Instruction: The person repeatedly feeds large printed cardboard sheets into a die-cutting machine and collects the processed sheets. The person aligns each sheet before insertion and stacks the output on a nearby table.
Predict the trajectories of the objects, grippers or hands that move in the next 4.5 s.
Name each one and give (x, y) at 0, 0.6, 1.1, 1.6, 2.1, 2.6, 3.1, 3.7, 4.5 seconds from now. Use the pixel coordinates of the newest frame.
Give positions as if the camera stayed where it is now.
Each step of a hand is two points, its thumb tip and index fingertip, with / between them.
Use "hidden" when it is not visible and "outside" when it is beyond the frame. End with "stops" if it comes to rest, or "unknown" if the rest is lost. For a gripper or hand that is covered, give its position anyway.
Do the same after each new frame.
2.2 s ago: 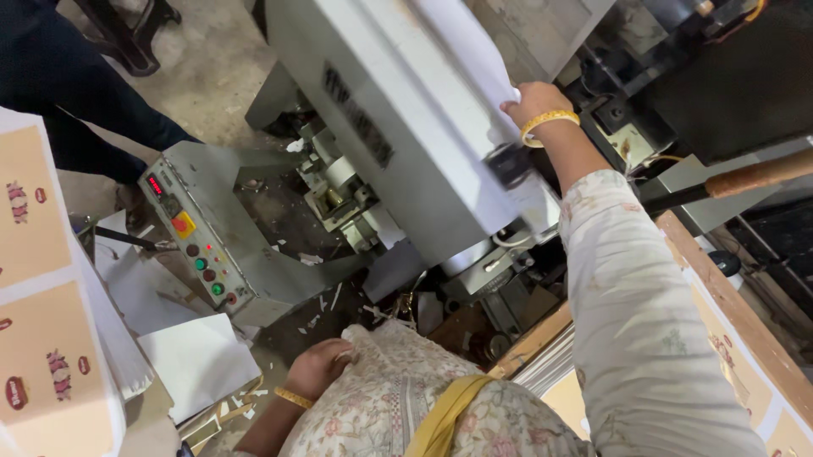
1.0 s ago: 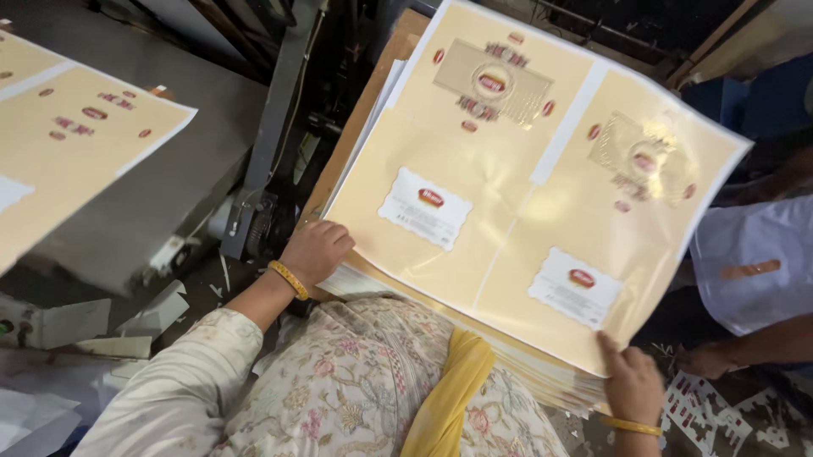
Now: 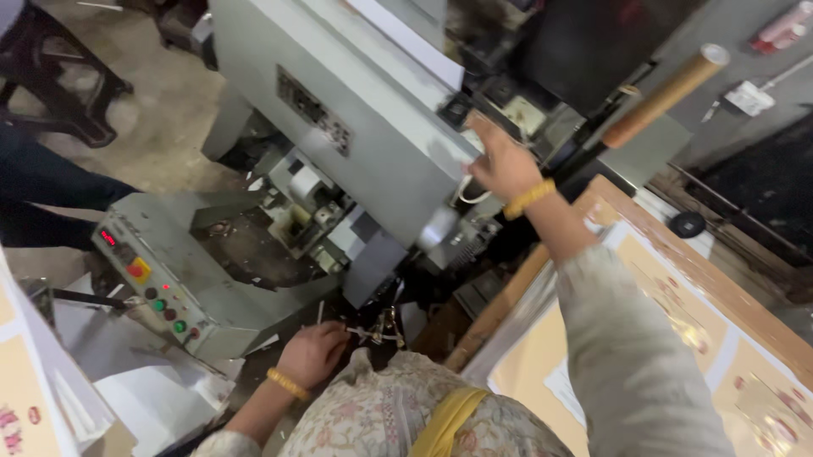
cream printed cardboard sheet: (406, 38) (364, 25) (455, 150) outside (731, 451) (523, 240) (523, 240) (523, 240) hidden
cream printed cardboard sheet: hidden (12, 266) (12, 266) (12, 266) (12, 266) (248, 134) (428, 33) (369, 60) (672, 382)
left hand: (343, 346)/(345, 337) (307, 358)/(310, 353) (371, 254)/(351, 217) (474, 328)/(491, 326) (453, 369)/(467, 336) (415, 357)/(422, 330) (306, 359)/(306, 344) (353, 287)/(356, 266) (479, 338)/(494, 337)
right hand: (468, 167)/(475, 122) (428, 87)/(443, 75) (658, 264)/(628, 231) outside outside (536, 312)/(541, 293) (434, 62)/(458, 33) (495, 107)/(491, 97) outside

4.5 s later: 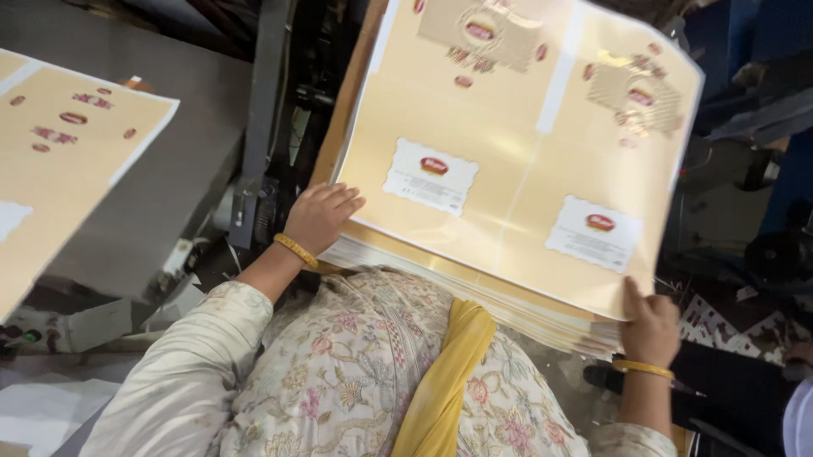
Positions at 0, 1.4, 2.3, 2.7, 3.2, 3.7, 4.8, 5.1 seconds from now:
cream printed cardboard sheet: (527, 146) (451, 83) (451, 83) hidden hidden hidden hidden hidden
cream printed cardboard sheet: (51, 152) outside (316, 54) (543, 133) (512, 157) (502, 176) stops
left hand: (344, 208)/(360, 199) (221, 309)/(219, 294) (32, 83)/outside (346, 206)/(359, 197) (364, 240)/(363, 205) (291, 241)/(286, 214) (144, 180)/(137, 154) (101, 103)/(52, 66)
right hand: (635, 311)/(630, 282) outside (625, 137)/(596, 94) (646, 292)/(636, 276) (619, 313)/(622, 287) (397, 138)/(377, 107) outside (621, 105)/(576, 71)

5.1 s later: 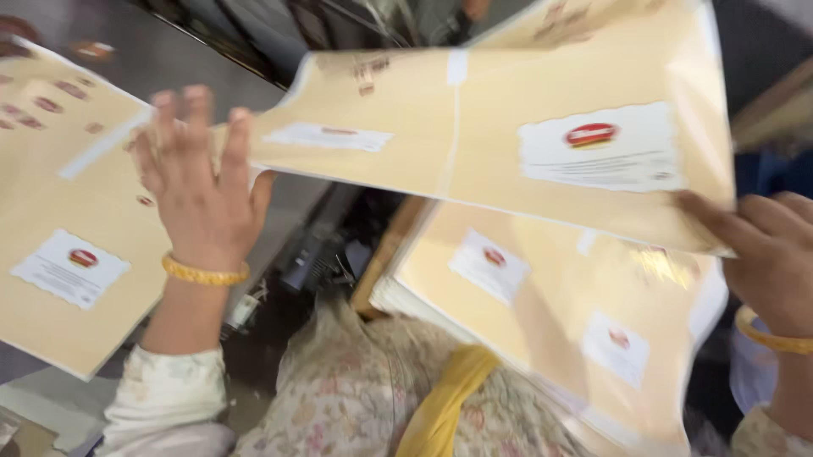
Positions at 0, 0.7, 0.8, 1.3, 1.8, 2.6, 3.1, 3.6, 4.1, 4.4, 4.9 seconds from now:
cream printed cardboard sheet: (464, 127) (566, 244) (570, 246) (568, 272) (568, 272) (568, 272) hidden hidden hidden hidden hidden
cream printed cardboard sheet: (63, 197) (63, 197) hidden hidden hidden (327, 68) (623, 230) (580, 242) (589, 267) stops
left hand: (269, 171)/(248, 140) (396, 298)/(399, 271) (402, 297)/(403, 268) (355, 306)/(354, 277) (257, 334)/(252, 320) (258, 186)/(210, 144) (395, 250)/(413, 243) (396, 269)/(411, 255) (332, 275)/(351, 252) (254, 305)/(262, 282) (261, 292)/(263, 272)
right hand: (732, 245)/(693, 209) (627, 397)/(642, 381) (639, 392)/(647, 388) (484, 230)/(484, 210) outside (550, 139)/(529, 124) (709, 393)/(693, 368) (655, 397)/(646, 369) (496, 210)/(481, 189) (318, 10)/outside outside

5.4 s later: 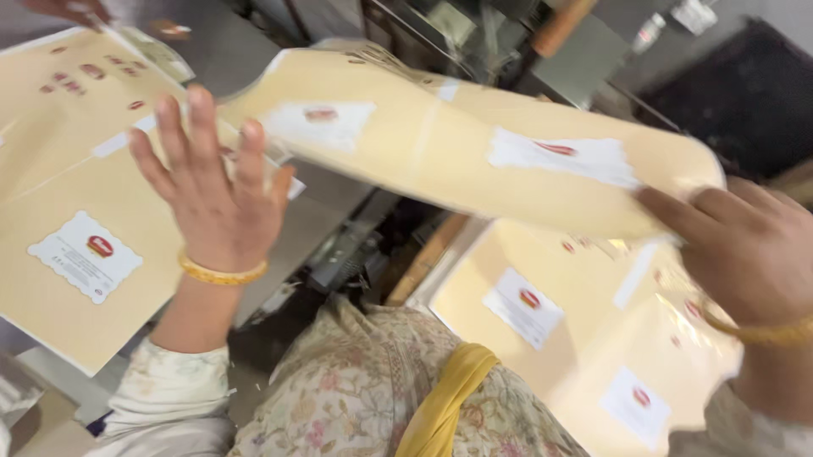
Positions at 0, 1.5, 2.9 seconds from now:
cream printed cardboard sheet: (438, 140) (619, 298) (619, 298)
cream printed cardboard sheet: (83, 184) hidden (630, 218)
left hand: (288, 172)/(267, 137) (368, 298)/(371, 271) (388, 218)/(401, 189)
right hand: (691, 242)/(654, 202) (486, 201)/(474, 188) (782, 395)/(780, 351)

